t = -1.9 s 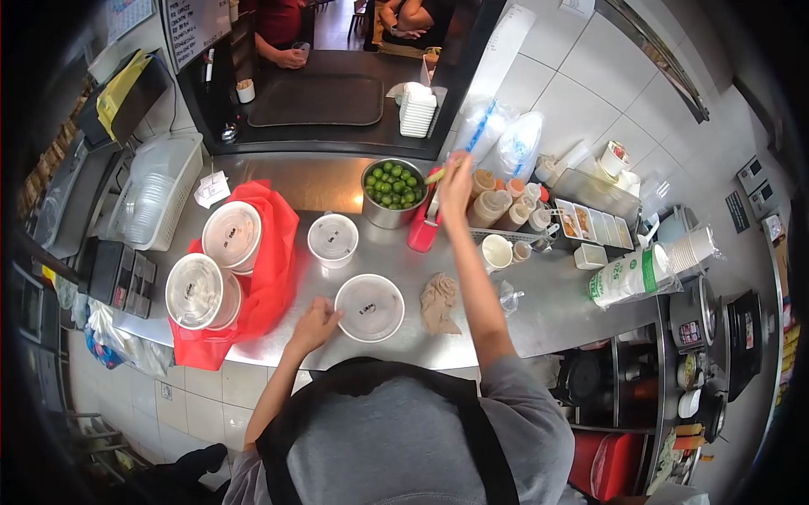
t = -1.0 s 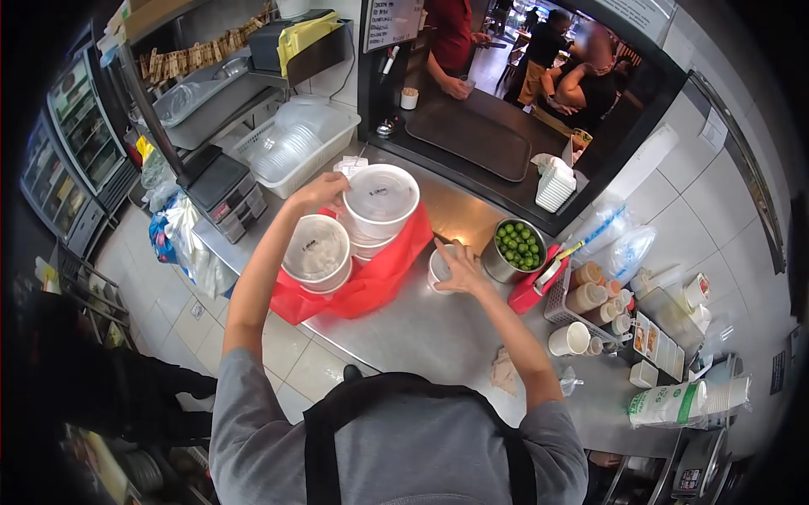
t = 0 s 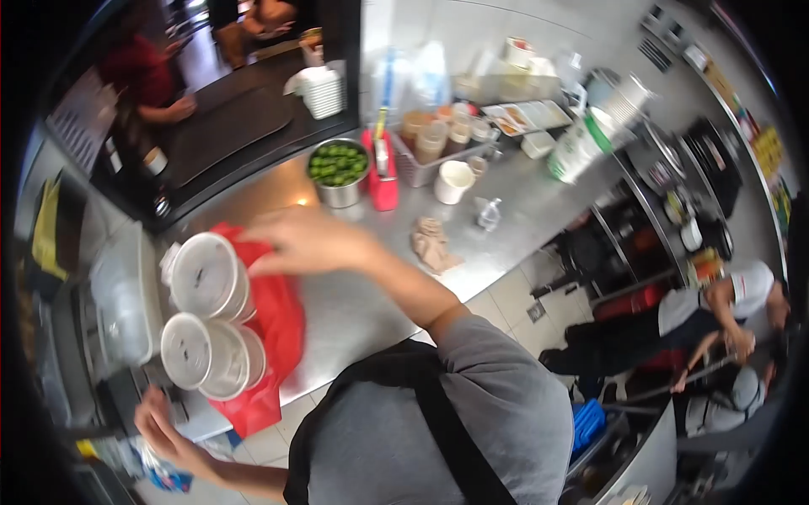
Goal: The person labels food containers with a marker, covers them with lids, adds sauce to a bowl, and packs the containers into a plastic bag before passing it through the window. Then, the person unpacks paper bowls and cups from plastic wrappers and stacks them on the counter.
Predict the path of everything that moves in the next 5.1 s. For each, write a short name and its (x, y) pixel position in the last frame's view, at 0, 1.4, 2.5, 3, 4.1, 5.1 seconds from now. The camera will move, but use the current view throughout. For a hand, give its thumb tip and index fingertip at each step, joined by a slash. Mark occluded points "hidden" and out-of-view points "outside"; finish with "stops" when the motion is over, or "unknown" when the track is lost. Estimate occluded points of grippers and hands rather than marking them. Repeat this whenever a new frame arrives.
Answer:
large white lidded paper bowl: (207, 275) (207, 275) (207, 275) (207, 275) (200, 274) (180, 280)
small white lidded paper cup: (192, 352) (192, 352) (192, 352) (192, 352) (202, 316) (178, 350)
red plastic bag: (263, 335) (255, 333) (252, 325) (253, 350) (215, 318) (202, 321)
small clear sauce bag: (488, 212) (258, 328) (256, 328) (256, 328) hidden hidden
white paper receipt: outside outside outside (186, 280) (180, 392) (171, 287)
left hand: (157, 409)/(154, 397) (315, 341)/(312, 336) (222, 434)/(230, 432) (220, 425)/(206, 426) (204, 379)/(183, 394) (157, 278)/(140, 252)
right hand: (271, 279)/(256, 243) (271, 335)/(262, 331) outside (204, 300)/(200, 295) (145, 197)/(149, 204) (126, 162)/(126, 169)

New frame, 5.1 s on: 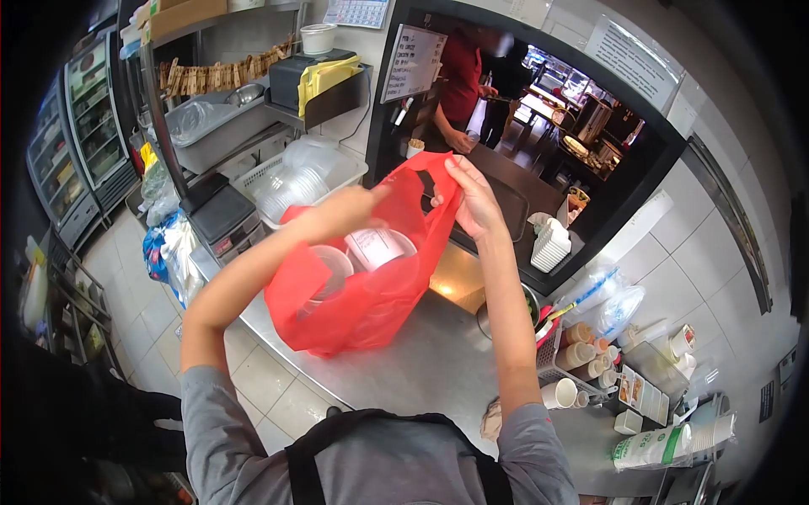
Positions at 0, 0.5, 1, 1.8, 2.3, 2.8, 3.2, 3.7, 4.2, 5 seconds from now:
red plastic bag: (354, 280) (350, 275) (348, 250) (389, 248) (478, 175) (490, 177) (494, 168) stops
white paper receipt: (374, 245) (398, 243) hidden hidden hidden hidden hidden hidden hidden hidden
stack of white paper bowls: (650, 448) (650, 448) (650, 448) (650, 448) (650, 448) (650, 448) (650, 448) (650, 448) (652, 443) (618, 414)
clear plastic wrapper with green print: (660, 446) (660, 446) (660, 446) (660, 446) (660, 446) (660, 446) (660, 446) (660, 446) (660, 442) (626, 425)
left hand: (374, 229)/(381, 201) (271, 238)/(283, 205) (378, 146)/(377, 151) (295, 197)/(287, 181) (365, 299)/(354, 279) (368, 298)/(357, 278) (375, 300)/(361, 281) (386, 335)/(375, 312) (542, 448)/(547, 424) (640, 430)/(637, 414)
right hand: (451, 162)/(445, 162) (454, 152)/(449, 147) (381, 161)/(415, 105) (425, 126)/(413, 144) (515, 77)/(510, 86) (516, 102)/(522, 106) (531, 114)/(571, 115) (677, 360)/(703, 360) (675, 444)/(682, 445) (667, 440)/(673, 428)

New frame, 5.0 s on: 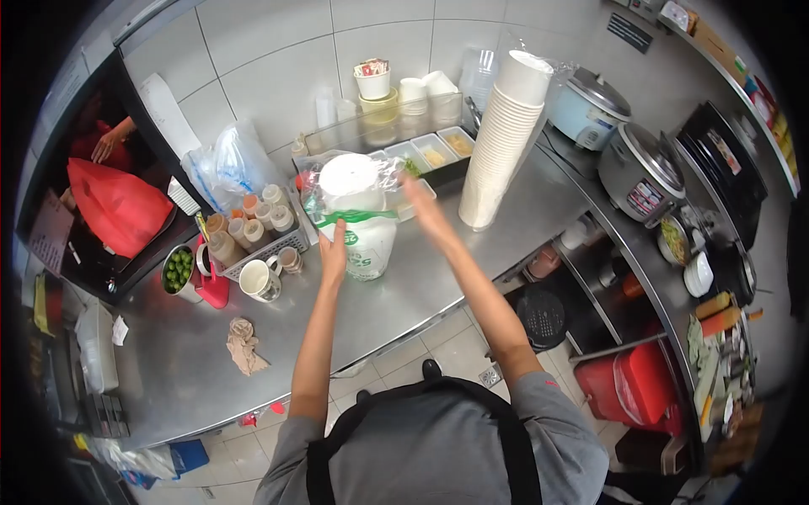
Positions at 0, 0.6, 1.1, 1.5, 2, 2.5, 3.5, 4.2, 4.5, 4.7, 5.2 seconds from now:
stack of white paper bowls: (358, 217) (357, 234) (347, 232) (329, 288) (427, 242) (396, 230) (409, 229) (383, 222) (372, 227) (366, 241) (342, 292)
clear plastic wrapper with green print: (358, 223) (353, 237) (344, 246) (309, 304) (442, 234) (390, 220) (413, 254) (400, 234) (416, 264) (415, 272) (397, 273)
left hand: (342, 222)/(329, 211) (307, 215)/(293, 199) (308, 216)/(310, 207) (247, 307)/(245, 286) (337, 298)/(321, 291) (388, 208)/(387, 197) (397, 230)/(386, 225) (384, 251)/(358, 232) (397, 275)/(390, 265) (406, 247)/(389, 228) (303, 314)/(300, 323)
right hand: (401, 188)/(405, 165) (404, 179)/(396, 158) (406, 222)/(398, 221) (409, 263)/(401, 263) (452, 166)/(433, 139) (421, 142)/(397, 103) (426, 211)/(416, 198) (431, 199)/(421, 186) (420, 217)/(416, 218) (413, 248)/(409, 246) (417, 254)/(411, 257)

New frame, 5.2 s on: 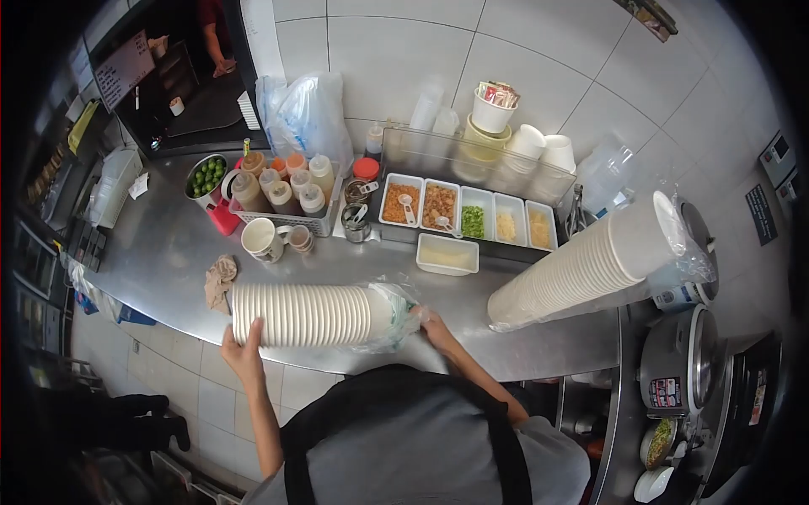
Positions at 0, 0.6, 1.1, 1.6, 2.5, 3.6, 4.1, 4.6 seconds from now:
stack of white paper bowls: (316, 316) (354, 292) (328, 262) (322, 263) stops
clear plastic wrapper with green print: (393, 316) (352, 246) (457, 225) (449, 340) (405, 236) (405, 228) (408, 233) (412, 238)
clear condiment tray lid: (475, 164) (475, 164) (475, 164) (475, 164) (475, 164) hidden hidden (482, 192)
left hand: (259, 321)/(254, 324) (325, 310)/(316, 292) (354, 312)/(302, 274) (425, 332)/(422, 315) (398, 194)/(390, 183) (408, 196)/(393, 183) (403, 201)/(387, 188) (406, 201)/(386, 188)
right hand: (416, 320)/(409, 319) (370, 267)/(356, 260) (481, 229)/(509, 194) (490, 357)/(503, 335) (560, 187)/(559, 179) (573, 184)/(588, 173) (558, 171)/(574, 156) (552, 177)/(563, 167)

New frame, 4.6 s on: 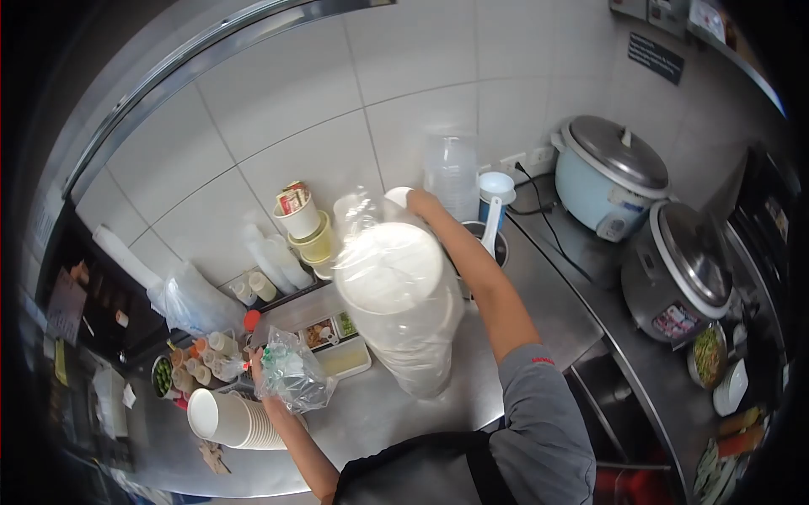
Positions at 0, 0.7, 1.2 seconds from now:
clear plastic wrapper with green print: (291, 370) (309, 384) (299, 388)
short stack of white paper cups: (402, 207) (394, 220) (396, 178)
clear condiment tray lid: (303, 309) (271, 316) (273, 335)
left hand: (260, 349)/(253, 341) (266, 368)/(233, 349) (266, 349)/(253, 323)
right hand: (398, 223)/(408, 202) (385, 226)/(387, 188) (393, 167)/(403, 127)

